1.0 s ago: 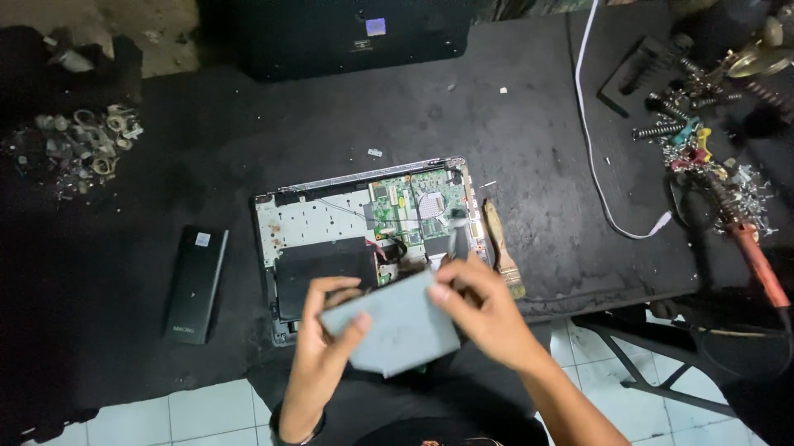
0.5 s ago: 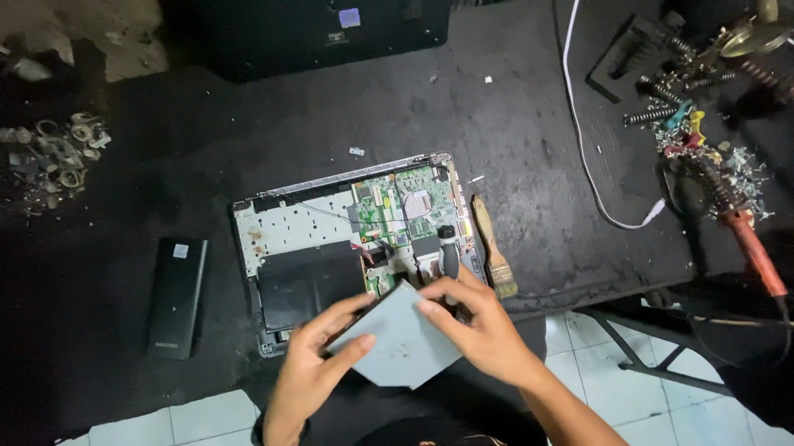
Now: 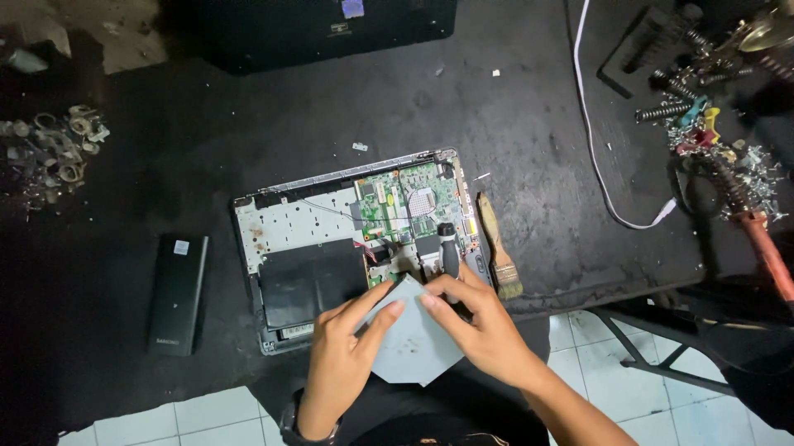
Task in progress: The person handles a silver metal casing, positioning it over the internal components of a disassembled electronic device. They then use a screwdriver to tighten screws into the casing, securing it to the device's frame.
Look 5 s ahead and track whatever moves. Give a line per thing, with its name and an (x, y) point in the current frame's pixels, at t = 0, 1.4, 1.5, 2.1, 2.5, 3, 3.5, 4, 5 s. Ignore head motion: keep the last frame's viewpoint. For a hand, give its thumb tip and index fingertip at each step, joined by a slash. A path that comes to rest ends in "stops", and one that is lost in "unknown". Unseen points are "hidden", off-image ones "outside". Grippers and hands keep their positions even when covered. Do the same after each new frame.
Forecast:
silver metal drive casing: (409, 332) (389, 322) (365, 301) (351, 268) stops
black and silver screwdriver: (449, 254) (432, 237) (457, 209) (362, 106) (357, 114) (362, 112) (388, 180) (382, 183) (393, 205)
left hand: (397, 309)/(391, 280) (366, 293)/(366, 265) (332, 273)/(327, 248) (316, 242)/(319, 229) (320, 237)/(320, 228) (323, 236)/(319, 223) (343, 241)/(331, 224) (338, 238)/(337, 230) (340, 238)/(336, 235)
right hand: (427, 298)/(415, 304) (412, 286)/(396, 273) (426, 252)/(404, 219) (347, 120)/(383, 68) (339, 129)/(375, 79) (343, 127)/(384, 76) (379, 189)/(414, 146) (371, 196)/(406, 147) (385, 219)/(435, 168)

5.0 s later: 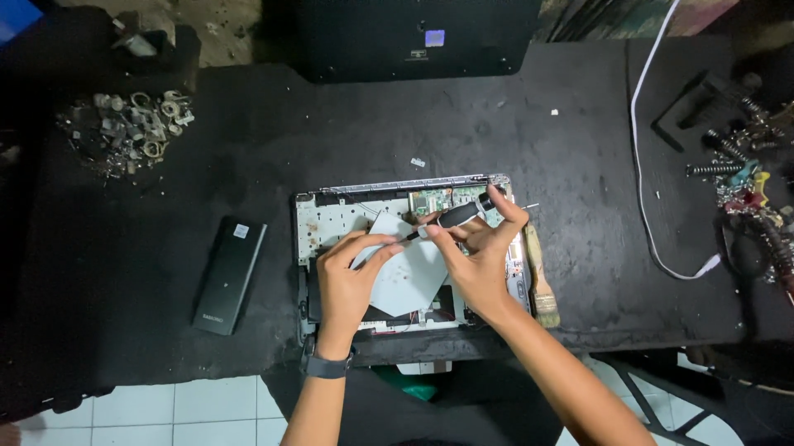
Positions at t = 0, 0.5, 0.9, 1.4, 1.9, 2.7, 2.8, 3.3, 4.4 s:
black and silver screwdriver: (452, 218) (448, 218) (444, 223) (445, 214) (448, 208) (419, 210) (419, 208) (436, 184) (431, 192)
left hand: (399, 241)/(396, 238) (400, 243)/(395, 240) (397, 243)/(393, 240) (401, 246)/(387, 233) (394, 233)/(377, 222) (383, 235)/(376, 222) stops
right hand: (441, 230)/(498, 189) (432, 231)/(487, 190) (434, 232)/(491, 191) (430, 226)/(487, 185) (426, 218)/(489, 179) (407, 216)/(455, 187) (411, 217)/(460, 188) (411, 194)/(474, 153) (408, 201)/(469, 163)

